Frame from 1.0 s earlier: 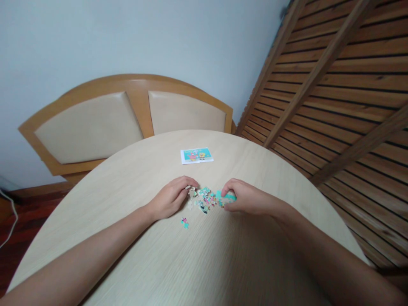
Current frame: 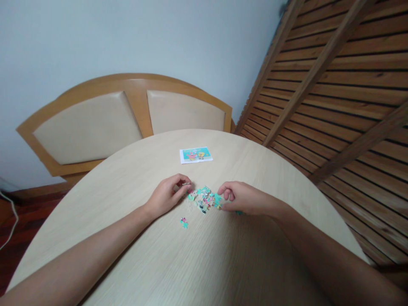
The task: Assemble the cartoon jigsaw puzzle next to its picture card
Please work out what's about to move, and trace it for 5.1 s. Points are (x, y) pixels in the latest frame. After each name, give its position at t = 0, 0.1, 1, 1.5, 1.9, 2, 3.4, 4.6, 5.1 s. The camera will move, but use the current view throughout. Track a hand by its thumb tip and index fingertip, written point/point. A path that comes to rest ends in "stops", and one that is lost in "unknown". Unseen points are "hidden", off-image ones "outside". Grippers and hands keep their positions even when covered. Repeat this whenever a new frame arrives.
left hand: (189, 186)/(190, 184) (188, 184)/(190, 182) (191, 191)/(198, 187) (196, 202)/(203, 186) (197, 203)/(202, 188) (197, 203)/(202, 188) (189, 190)/(197, 188) (194, 193)/(198, 194) (195, 195)/(199, 189)
right hand: (223, 209)/(218, 196) (222, 207)/(218, 198) (221, 187)/(216, 182) (238, 213)/(236, 203) (239, 213)/(233, 208) (239, 213)/(234, 210) (232, 206)/(237, 206) (230, 186)/(223, 192) (227, 211)/(224, 199)

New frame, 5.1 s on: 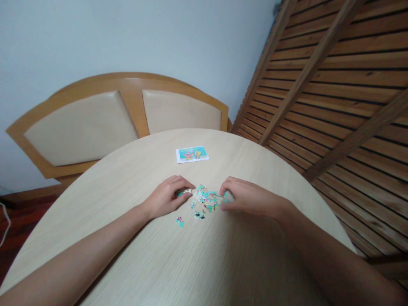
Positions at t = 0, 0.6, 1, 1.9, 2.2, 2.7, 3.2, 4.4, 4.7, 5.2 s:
pile of jigsaw puzzle pieces: (205, 199) (204, 197) (201, 199) (202, 201) (204, 200) (200, 200) (200, 200) (196, 198) stops
left hand: (191, 194)/(196, 188) (190, 192)/(195, 191) (186, 186)/(191, 186) (193, 202)/(200, 197) (190, 195)/(199, 195) (188, 189)/(193, 186) (193, 202)/(198, 186) (188, 191)/(194, 183) (193, 199)/(195, 194) (197, 206)/(198, 199)
right hand: (224, 209)/(220, 197) (222, 189)/(219, 186) (212, 201)/(208, 195) (215, 194)/(215, 194) (215, 189)/(213, 185) (216, 200)/(214, 195) (219, 191)/(212, 194) (200, 198)/(200, 188) (199, 202)/(197, 195) (199, 196)/(198, 194)

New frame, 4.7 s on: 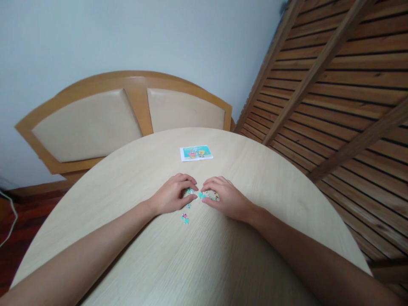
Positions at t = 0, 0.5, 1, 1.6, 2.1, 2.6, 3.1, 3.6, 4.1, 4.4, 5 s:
pile of jigsaw puzzle pieces: (200, 196) (201, 197) (201, 192) (200, 193) (197, 190) (196, 191) (194, 192) (192, 195) (191, 193) (189, 194) (187, 195)
left hand: (197, 197)/(199, 193) (201, 204)/(201, 197) (198, 193)/(199, 190) (193, 197)/(201, 190) (191, 192)/(198, 188) (195, 193)/(198, 189) (194, 189)/(195, 186) (191, 182)/(195, 184) (187, 199)/(191, 186) (183, 196)/(185, 196) (184, 186)/(189, 186)
right hand: (203, 200)/(201, 193) (203, 194)/(202, 192) (206, 198)/(206, 190) (213, 204)/(212, 197) (213, 202)/(210, 201) (220, 190)/(213, 196) (204, 203)/(201, 190) (204, 210)/(204, 181) (202, 190)/(202, 188) (195, 202)/(193, 188) (200, 192)/(194, 187)

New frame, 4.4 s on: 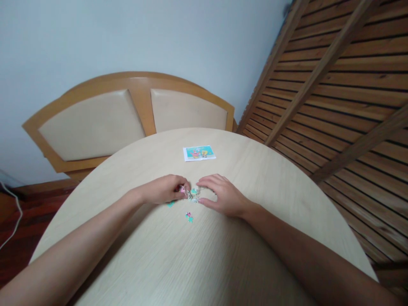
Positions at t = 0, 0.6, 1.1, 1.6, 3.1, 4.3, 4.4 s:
pile of jigsaw puzzle pieces: (193, 194) (191, 194) (192, 199) (190, 202) (194, 194) (204, 190) (205, 190)
left hand: (187, 196)/(189, 196) (188, 185)/(193, 186) (188, 183)/(193, 184) (177, 204)/(179, 197) (176, 197)/(179, 195) (193, 187)/(193, 192) (194, 189)/(196, 191)
right hand: (199, 201)/(196, 188) (203, 192)/(197, 187) (204, 190)/(203, 188) (195, 216)/(189, 193) (210, 189)/(204, 190) (214, 177)/(212, 177) (216, 174)/(213, 172)

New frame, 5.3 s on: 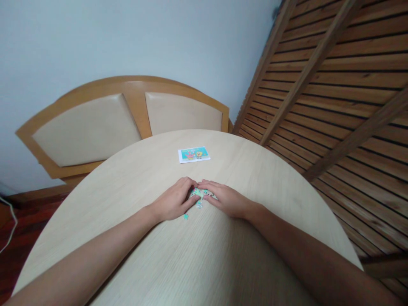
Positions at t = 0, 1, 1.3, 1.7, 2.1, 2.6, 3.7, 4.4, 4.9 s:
pile of jigsaw puzzle pieces: (201, 196) (205, 201) (211, 201) (196, 196) (178, 191) hidden (152, 177) (159, 175) (137, 178)
left hand: (200, 197)/(200, 189) (205, 231)/(205, 179) (226, 218)/(210, 179) (220, 198)/(217, 183) (197, 188)/(198, 179) (154, 172)/(153, 167) (152, 170)/(146, 165) (169, 168)/(157, 163) (168, 171)/(165, 163)
right hand: (203, 197)/(194, 189) (211, 177)/(202, 178) (225, 164)/(219, 170) (222, 168)/(216, 174) (220, 171)/(215, 178) (218, 171)/(213, 178) (218, 172)/(214, 179) (218, 171)/(213, 178) (212, 179)/(208, 177)

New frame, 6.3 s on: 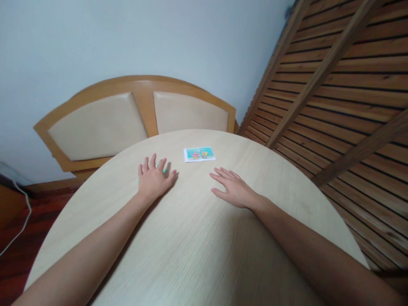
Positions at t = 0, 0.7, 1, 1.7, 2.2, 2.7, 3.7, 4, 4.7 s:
pile of jigsaw puzzle pieces: (164, 173) (167, 171) (191, 184) (195, 200) (195, 200) (194, 199) (202, 197) (198, 198) (198, 198)
left hand: (174, 171)/(165, 160) (172, 172)/(169, 165) (193, 186)/(193, 174) (197, 178)/(202, 176) (194, 173)/(196, 178) (190, 170)/(196, 176) (199, 189)/(203, 184) (199, 185)/(202, 185) (191, 176)/(191, 177)
right hand: (212, 190)/(210, 175) (212, 190)/(210, 175) (212, 190)/(210, 175) (205, 193)/(203, 195) (202, 199)/(196, 190) (206, 193)/(202, 186) (213, 180)/(214, 181) (219, 176)/(218, 177) (208, 190)/(207, 190)

